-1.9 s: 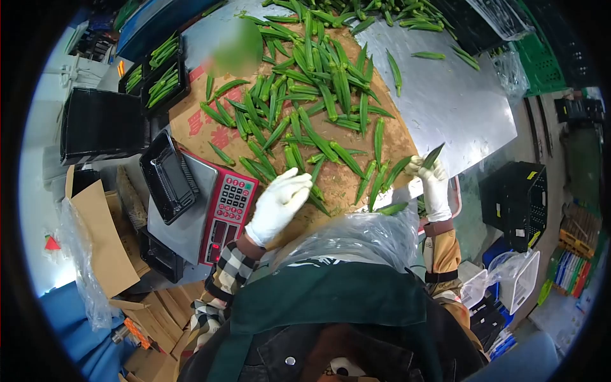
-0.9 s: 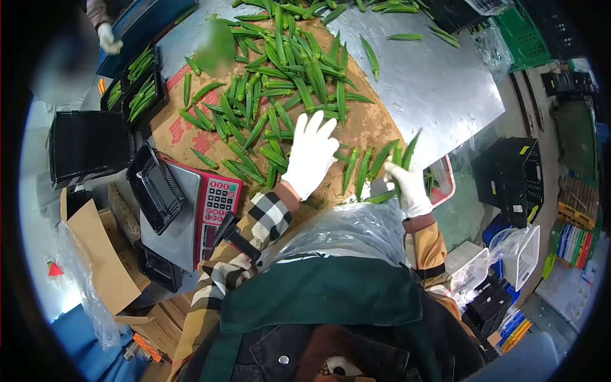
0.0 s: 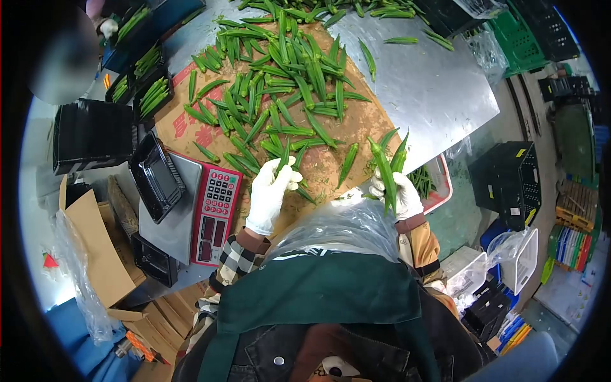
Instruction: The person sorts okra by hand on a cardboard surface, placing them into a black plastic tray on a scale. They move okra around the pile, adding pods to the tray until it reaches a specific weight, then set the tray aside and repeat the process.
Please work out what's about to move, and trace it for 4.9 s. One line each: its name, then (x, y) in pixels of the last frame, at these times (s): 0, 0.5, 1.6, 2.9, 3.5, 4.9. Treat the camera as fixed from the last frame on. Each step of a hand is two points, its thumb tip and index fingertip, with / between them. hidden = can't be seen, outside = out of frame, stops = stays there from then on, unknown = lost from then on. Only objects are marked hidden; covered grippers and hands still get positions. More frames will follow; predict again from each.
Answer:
bunch of green okra pods: (390, 167) (413, 152) (392, 159) (380, 170) (302, 171) (146, 195)
left hand: (287, 168)/(291, 160) (288, 141)/(288, 138) (296, 139)/(292, 126) (341, 149)/(351, 144) (281, 150)/(317, 141) (200, 173)/(200, 168)
right hand: (394, 175)/(379, 159) (399, 151)/(402, 147) (382, 166)/(384, 150) (376, 171)/(365, 156) (334, 180)/(334, 149) (309, 204)/(304, 193)

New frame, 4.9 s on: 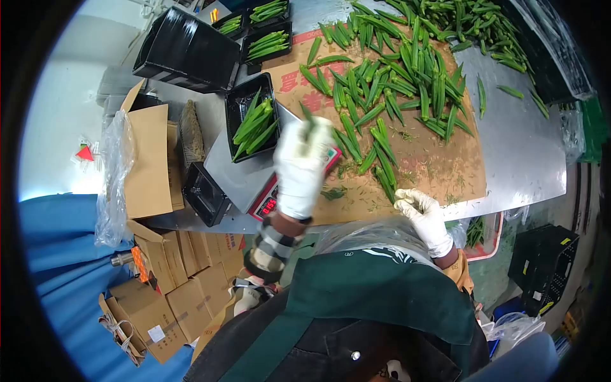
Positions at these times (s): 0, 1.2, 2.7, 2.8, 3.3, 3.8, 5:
black plastic tray: (252, 117) (252, 117) (259, 137) (258, 139) (285, 69) (265, 37) (265, 40)
bunch of green okra pods: (254, 127) (254, 127) (255, 145) (253, 146) (278, 76) (263, 36) (264, 38)
left hand: (325, 131)/(324, 127) (252, 123)/(254, 115) (243, 169)/(237, 162) (238, 171)/(227, 163) (259, 92)/(264, 87) (244, 56)/(241, 59) (210, 191)/(219, 201)
right hand: (399, 205)/(398, 193) (399, 204)/(398, 193) (400, 210)/(399, 199) (401, 208)/(400, 198) (402, 206)/(403, 197) (412, 196)/(412, 188) (401, 214)/(404, 201)

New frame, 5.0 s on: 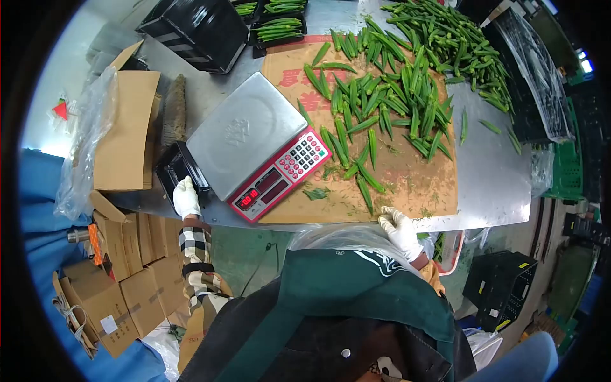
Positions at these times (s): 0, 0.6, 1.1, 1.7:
black plastic tray: (180, 170) (184, 180) (179, 182) (224, 130)
left hand: (187, 173)/(193, 186) (195, 177)/(195, 192) (176, 183)/(180, 188) (230, 164)/(225, 159)

